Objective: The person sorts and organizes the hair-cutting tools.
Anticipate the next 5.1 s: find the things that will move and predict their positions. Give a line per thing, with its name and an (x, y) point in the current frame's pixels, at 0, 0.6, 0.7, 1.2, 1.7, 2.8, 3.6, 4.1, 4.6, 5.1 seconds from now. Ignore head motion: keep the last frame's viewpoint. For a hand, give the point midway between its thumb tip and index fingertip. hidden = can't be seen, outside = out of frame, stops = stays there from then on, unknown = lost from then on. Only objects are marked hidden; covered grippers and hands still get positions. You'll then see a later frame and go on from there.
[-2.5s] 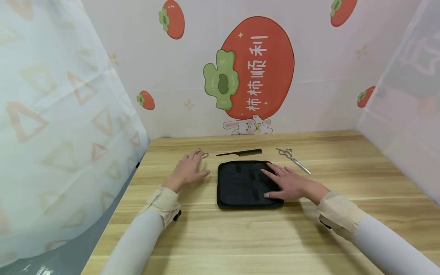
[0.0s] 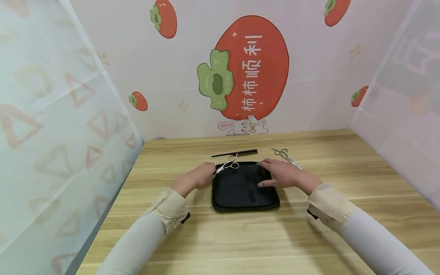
silver hair-cutting scissors: (225, 166) (239, 174) (239, 176) (240, 177) (252, 166) (250, 167) (244, 168) (237, 169) stops
left hand: (210, 174) (226, 180) (227, 181) (231, 181) (217, 183) (220, 192) stops
right hand: (255, 176) (245, 175) (245, 176) (248, 178) (261, 168) (259, 169) (251, 171) (244, 170) (242, 170) (263, 163)

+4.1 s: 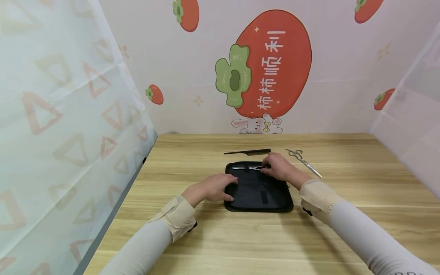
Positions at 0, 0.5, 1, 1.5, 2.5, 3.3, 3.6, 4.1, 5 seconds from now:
silver thinning scissors: (303, 161) (303, 161) (305, 161) (307, 161) (305, 166) (284, 166) (277, 173) (267, 182) (258, 186)
right hand: (258, 170) (256, 170) (278, 164) (308, 166) (311, 176) (294, 178) (285, 181) (276, 187) (264, 189)

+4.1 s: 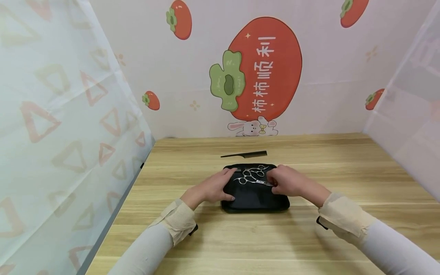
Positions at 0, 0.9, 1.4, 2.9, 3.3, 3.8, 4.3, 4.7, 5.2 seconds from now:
silver thinning scissors: (256, 181) (247, 185) (242, 185) (237, 178) (240, 178) (248, 178) (250, 179) stops
right hand: (271, 188) (259, 189) (259, 187) (272, 183) stops

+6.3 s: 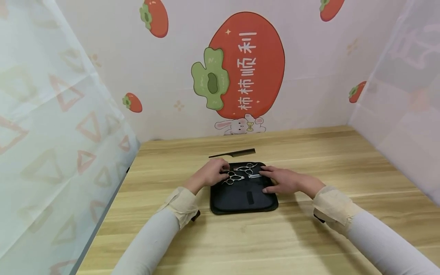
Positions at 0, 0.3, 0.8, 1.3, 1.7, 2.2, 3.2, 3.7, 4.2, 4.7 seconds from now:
black tail comb: (234, 154) (234, 154) (234, 153) (233, 157) (227, 156) (224, 157) (240, 169) (245, 179) (252, 180) (271, 181)
left hand: (226, 173) (221, 163) (212, 157) (209, 163) (204, 166) (199, 168) (209, 177) (221, 182) (227, 183) (218, 183)

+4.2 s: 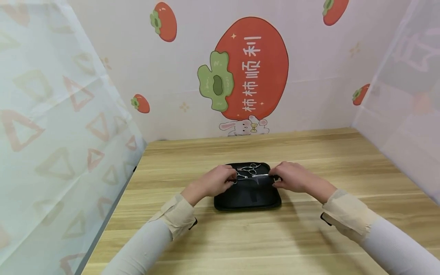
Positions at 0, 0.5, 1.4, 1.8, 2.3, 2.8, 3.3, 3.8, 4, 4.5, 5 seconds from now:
black tail comb: (256, 180) (274, 180) (288, 189) (284, 190) (279, 191) (271, 192) (267, 193) (268, 194) (267, 193) (260, 193) (255, 193)
left hand: (231, 182) (222, 182) stops
right hand: (270, 185) (285, 186) (302, 194) (296, 196) (295, 196) (287, 198) (285, 197) (288, 196) (287, 197) (280, 196) (276, 195)

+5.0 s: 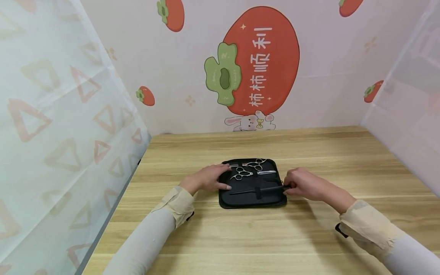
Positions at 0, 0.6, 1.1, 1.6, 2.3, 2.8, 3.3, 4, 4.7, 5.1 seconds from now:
black tail comb: (261, 190) (254, 190) stops
right hand: (283, 193) (276, 193) (272, 194) (272, 194) (278, 194) (275, 194) (274, 194) (277, 193) (271, 166) (268, 163)

